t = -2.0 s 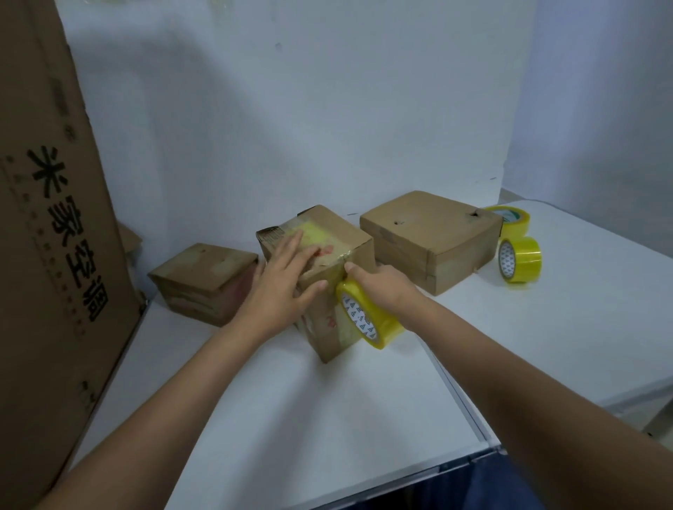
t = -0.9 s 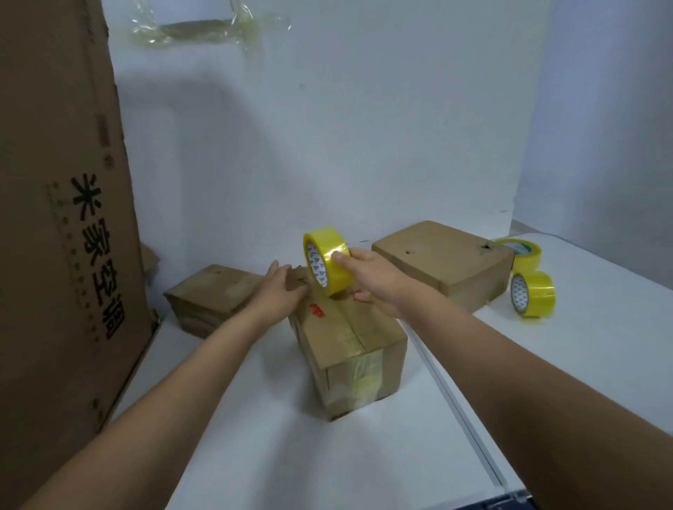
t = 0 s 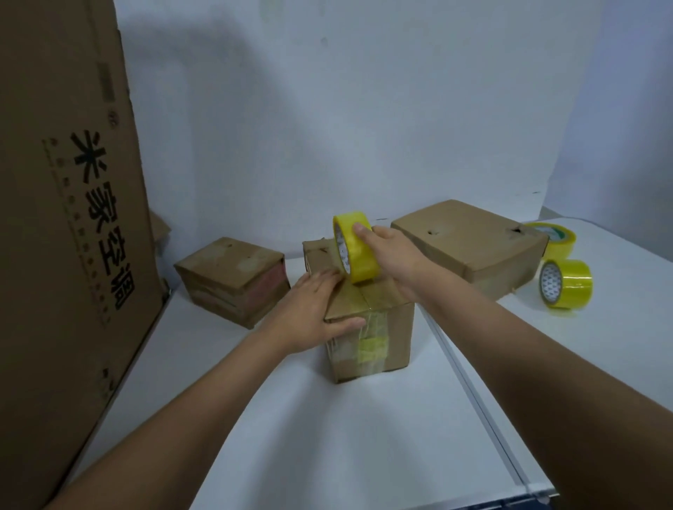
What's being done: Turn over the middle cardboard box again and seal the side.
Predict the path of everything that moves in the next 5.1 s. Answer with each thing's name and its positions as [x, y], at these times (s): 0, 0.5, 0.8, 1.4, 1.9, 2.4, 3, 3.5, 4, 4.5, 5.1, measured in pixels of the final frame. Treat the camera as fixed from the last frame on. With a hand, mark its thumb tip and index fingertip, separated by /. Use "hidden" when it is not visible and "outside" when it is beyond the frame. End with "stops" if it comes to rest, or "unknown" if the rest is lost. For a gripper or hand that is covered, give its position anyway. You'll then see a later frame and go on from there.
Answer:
cardboard box with red logos and shipping label: [360, 310] [352, 300] [349, 292] [355, 288] [356, 288] [344, 298] [344, 298] [338, 295] [331, 299] [372, 312] [369, 307]
yellow tape roll: [355, 247] [369, 281] [379, 310] [383, 339] [387, 353] [419, 344] [419, 342] [415, 345] [411, 338] [380, 219] [354, 209]
left hand: [364, 319]/[345, 271] [356, 306]/[343, 272] [356, 303]/[341, 262] [355, 299]/[340, 257] [363, 304]/[340, 259] [362, 298]/[336, 274] [360, 269]/[337, 249] [384, 296]/[378, 266] [367, 308]/[358, 270] [339, 237]/[344, 241] [376, 290]/[342, 246]
right hand: [350, 221]/[352, 246] [362, 234]/[354, 266] [369, 256]/[360, 295] [374, 289]/[364, 319] [377, 308]/[374, 333] [386, 272]/[396, 302] [396, 290]/[398, 292] [383, 278]/[393, 301] [386, 277]/[399, 307] [375, 194]/[364, 206] [351, 177]/[344, 207]

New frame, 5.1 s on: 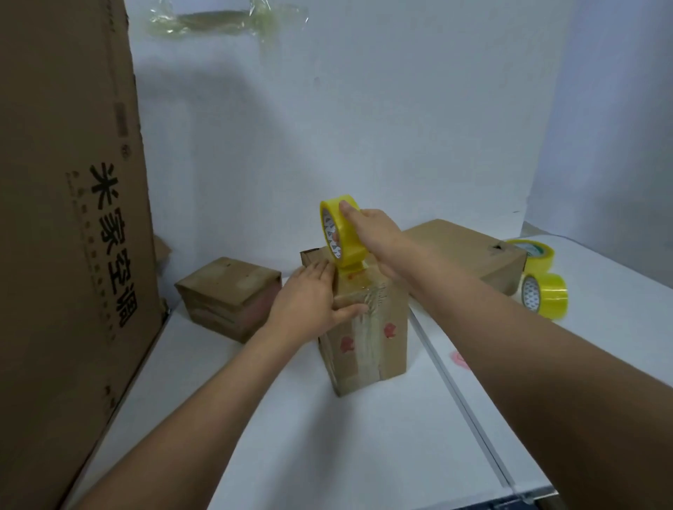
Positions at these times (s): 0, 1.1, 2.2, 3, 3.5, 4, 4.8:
cardboard box with red logos and shipping label: [360, 321] [354, 295] [357, 289] [369, 292] [362, 283] stops
yellow tape roll: [344, 231] [376, 322] [377, 325] [377, 325] [361, 323] [358, 349] [358, 348]
small pink box cutter: [460, 360] hidden [462, 362] [374, 241] [365, 243] [366, 243] [362, 281]
left hand: [366, 305]/[334, 264] [357, 282]/[335, 249] [368, 261]/[355, 242] [347, 229]/[362, 237] [347, 287]/[350, 297] [361, 311]/[361, 314] [361, 313]/[362, 312]
right hand: [340, 203]/[335, 229] [363, 279]/[354, 300] [469, 371]/[451, 358] [383, 256]/[367, 256] [353, 266]/[355, 252] [353, 267]/[357, 252] [356, 279]/[353, 274]

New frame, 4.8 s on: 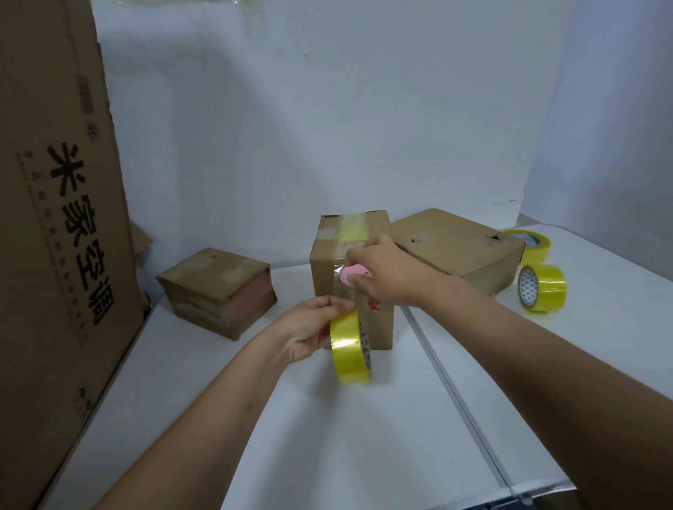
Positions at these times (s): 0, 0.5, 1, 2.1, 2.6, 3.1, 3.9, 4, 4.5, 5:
cardboard box with red logos and shipping label: [353, 276] [353, 277] [355, 279] [356, 276] [358, 276] [357, 279] [354, 276] [354, 276] [352, 277] [366, 295]
yellow tape roll: [351, 345] [343, 348] [350, 353] [272, 351] [259, 350] [254, 354] stops
small pink box cutter: [355, 274] [368, 277] [353, 231] [349, 232] [351, 232] hidden hidden hidden [447, 254] [421, 256]
left hand: [354, 307]/[355, 307] [353, 308]/[347, 310] [360, 311]/[357, 312] [248, 356]/[254, 359] [229, 390]/[223, 377] [319, 256]/[330, 265] [322, 272]/[331, 286] [318, 250]/[316, 256] [342, 280]/[327, 239] [328, 253]/[317, 277]
right hand: [349, 272]/[346, 267] [365, 270]/[371, 283] [352, 242]/[343, 245] [337, 262]/[347, 241] [337, 262]/[348, 243] [352, 229]/[343, 241] [354, 237]/[341, 238] [356, 237]/[342, 239] [434, 252]/[421, 242] [436, 296]/[436, 309]

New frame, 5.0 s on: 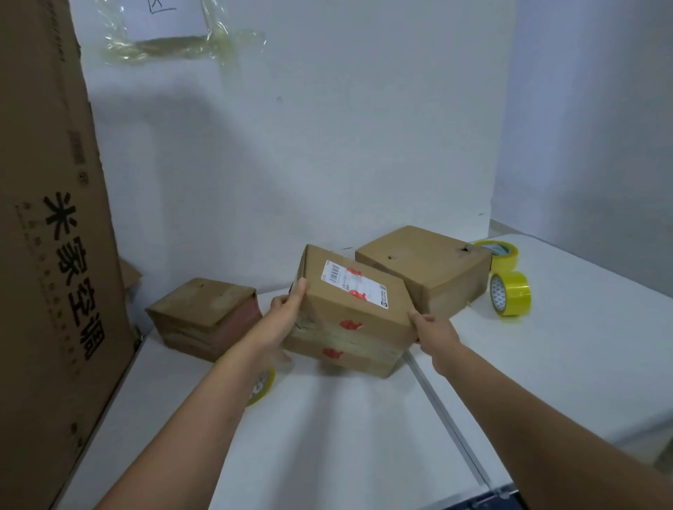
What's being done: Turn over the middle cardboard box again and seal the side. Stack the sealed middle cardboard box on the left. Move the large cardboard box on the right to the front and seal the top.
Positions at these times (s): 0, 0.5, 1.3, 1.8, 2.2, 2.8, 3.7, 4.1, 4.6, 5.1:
cardboard box with red logos and shipping label: [349, 312] [269, 266] [193, 270] stops
large cardboard box with torn top: [425, 269] [425, 269] [425, 269] [425, 269] [425, 269] [418, 269] [347, 307] [341, 313] [357, 340] [356, 346]
small pink box cutter: [392, 273] [369, 276] [425, 322] [456, 348] [477, 352] stops
left hand: [304, 275]/[299, 298] [216, 269]/[226, 283] [196, 299]/[187, 311] [347, 312]/[349, 306] [372, 311]/[374, 306] [392, 286]/[382, 285] [319, 313]/[293, 297] [374, 337]/[334, 308] [327, 388]/[320, 333] [328, 399]/[319, 342]
right hand: [411, 308]/[412, 321] [368, 263]/[360, 266] [362, 324]/[348, 314] [454, 348]/[460, 348] [464, 281]/[470, 272] [463, 250]/[479, 246] [397, 322]/[384, 329] [405, 320]/[391, 323] [351, 340]/[336, 345] [321, 357]/[330, 363]

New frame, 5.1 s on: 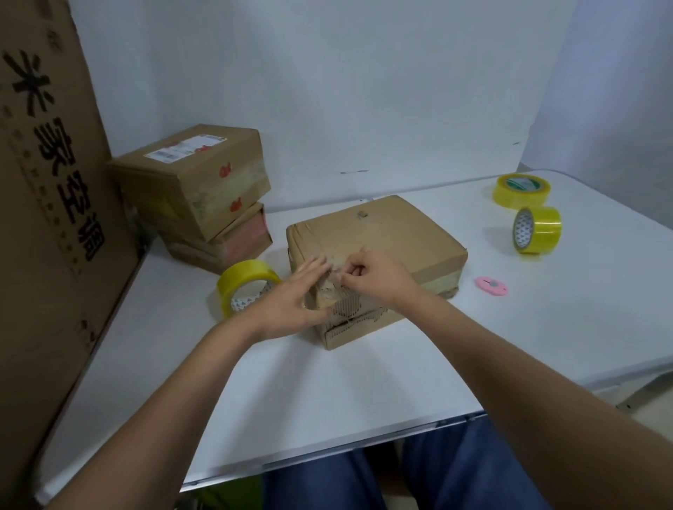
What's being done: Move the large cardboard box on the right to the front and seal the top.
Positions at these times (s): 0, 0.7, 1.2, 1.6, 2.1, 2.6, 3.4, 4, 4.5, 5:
yellow tape roll: [250, 289] [250, 289] [250, 289] [250, 289] [250, 289] [250, 289] [253, 285] [275, 250] [364, 310] [391, 314]
left hand: [340, 315]/[331, 261] [338, 306]/[328, 264] [339, 304]/[333, 267] [336, 304]/[332, 269] [339, 288]/[340, 257] [298, 278]/[273, 244] [234, 291]/[225, 305] [252, 246]/[256, 232] [349, 295]/[373, 260] [321, 267]/[328, 237]
right hand: [334, 275]/[343, 282] [347, 276]/[352, 283] [342, 276]/[348, 280] [351, 273]/[347, 265] [363, 263]/[365, 251] [366, 264]/[366, 251] [366, 264]/[365, 250] [360, 264]/[362, 250] [363, 242]/[343, 265] [379, 266]/[375, 272]

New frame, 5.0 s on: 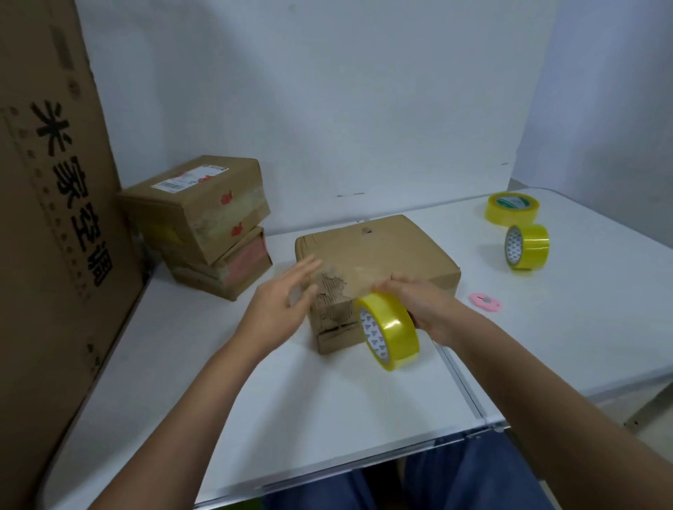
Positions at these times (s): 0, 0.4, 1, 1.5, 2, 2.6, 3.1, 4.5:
yellow tape roll: [386, 330] [391, 331] [386, 332] [372, 335] [357, 344] [373, 360] [367, 338] [368, 337]
left hand: [316, 286]/[323, 258] [340, 302]/[343, 275] [335, 264]/[344, 268] [354, 277]/[352, 281] [340, 275]/[335, 281] [334, 249]/[330, 256] [329, 249]/[326, 254] [333, 258]/[327, 261]
right hand: [372, 285]/[369, 290] [377, 285]/[371, 295] [366, 284]/[371, 296] [351, 283]/[358, 296] [345, 304]/[333, 322] [349, 315]/[350, 336] [352, 298]/[347, 320] [355, 304]/[351, 320]

